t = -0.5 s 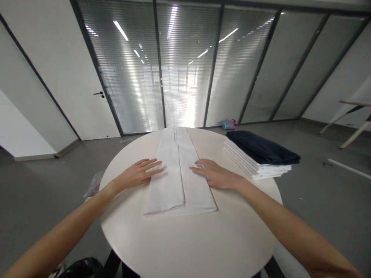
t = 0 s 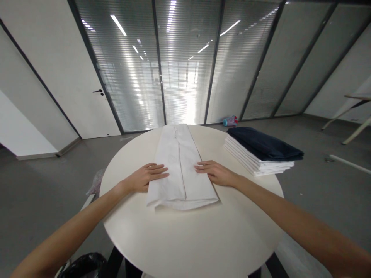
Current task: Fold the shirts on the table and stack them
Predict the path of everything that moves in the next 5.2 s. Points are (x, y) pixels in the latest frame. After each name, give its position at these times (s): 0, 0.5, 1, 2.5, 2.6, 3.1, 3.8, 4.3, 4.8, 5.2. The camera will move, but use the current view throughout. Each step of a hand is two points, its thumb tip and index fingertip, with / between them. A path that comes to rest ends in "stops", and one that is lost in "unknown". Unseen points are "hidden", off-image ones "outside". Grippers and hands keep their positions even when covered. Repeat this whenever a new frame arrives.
white shirt: (180, 165) (181, 155) (181, 154) (180, 154) (180, 154) (180, 154) (180, 155) (183, 173) (184, 176) (185, 197)
left hand: (159, 186)/(170, 177) (164, 156)/(161, 164) (167, 158)/(159, 149) (176, 163)/(173, 154) (176, 163)/(172, 154) (178, 164)/(179, 157) (173, 161)/(175, 156) (178, 170)/(179, 169) (178, 171)/(180, 160) (178, 167)/(180, 162)
right hand: (204, 174)/(194, 173) (201, 159)/(204, 166) (203, 158)/(202, 154) (187, 161)/(188, 154) (187, 161)/(188, 154) (188, 157)/(186, 154) (193, 156)/(190, 153) (190, 161)/(197, 168) (191, 160)/(191, 160) (188, 161)/(194, 166)

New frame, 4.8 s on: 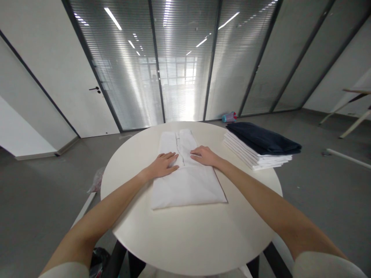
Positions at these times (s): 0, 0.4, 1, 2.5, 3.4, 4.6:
white shirt: (184, 171) (186, 192) (186, 194) (186, 189) stops
left hand: (178, 167)/(179, 156) (178, 163)/(180, 158) (172, 144)/(176, 139) (175, 157)/(176, 155) (181, 167)/(183, 161) (176, 164)/(179, 163)
right hand: (191, 156)/(190, 156) (187, 157)/(193, 162) (188, 145)/(184, 139) (189, 164)/(190, 157) (190, 170)/(191, 165) (193, 169)/(195, 165)

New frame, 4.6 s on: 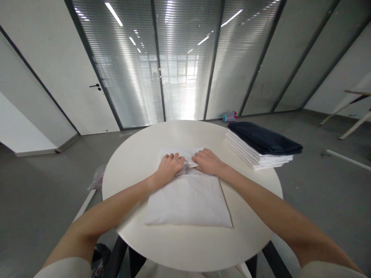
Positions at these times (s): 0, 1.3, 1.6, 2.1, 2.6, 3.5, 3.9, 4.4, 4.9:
white shirt: (187, 188) (188, 188) (187, 188) (185, 171) (185, 169) (183, 173) (183, 172) (186, 175) (186, 170)
left hand: (177, 162)/(181, 161) (177, 156)/(177, 150) (168, 154)/(163, 153) (165, 143)/(158, 138) (162, 147)/(158, 134) (164, 163)/(165, 153) (164, 160)/(173, 154) (161, 167)/(170, 152) (163, 157)/(165, 160)
right hand: (194, 167)/(196, 163) (192, 156)/(192, 149) (197, 154)/(203, 154) (200, 147)/(201, 141) (198, 162)/(191, 155) (199, 160)/(198, 159) (201, 161)/(194, 156) (200, 162)/(193, 159) (200, 161)/(192, 156)

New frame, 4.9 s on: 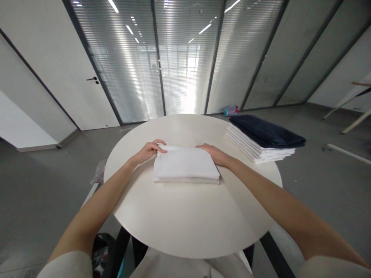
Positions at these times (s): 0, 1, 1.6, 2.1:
left hand: (163, 151)/(165, 153) (188, 177)/(199, 168) (186, 161)/(190, 157) (189, 174)/(184, 151)
right hand: (201, 154)/(193, 150) (209, 152)/(199, 149) (185, 157)/(184, 146) (183, 162)/(185, 148)

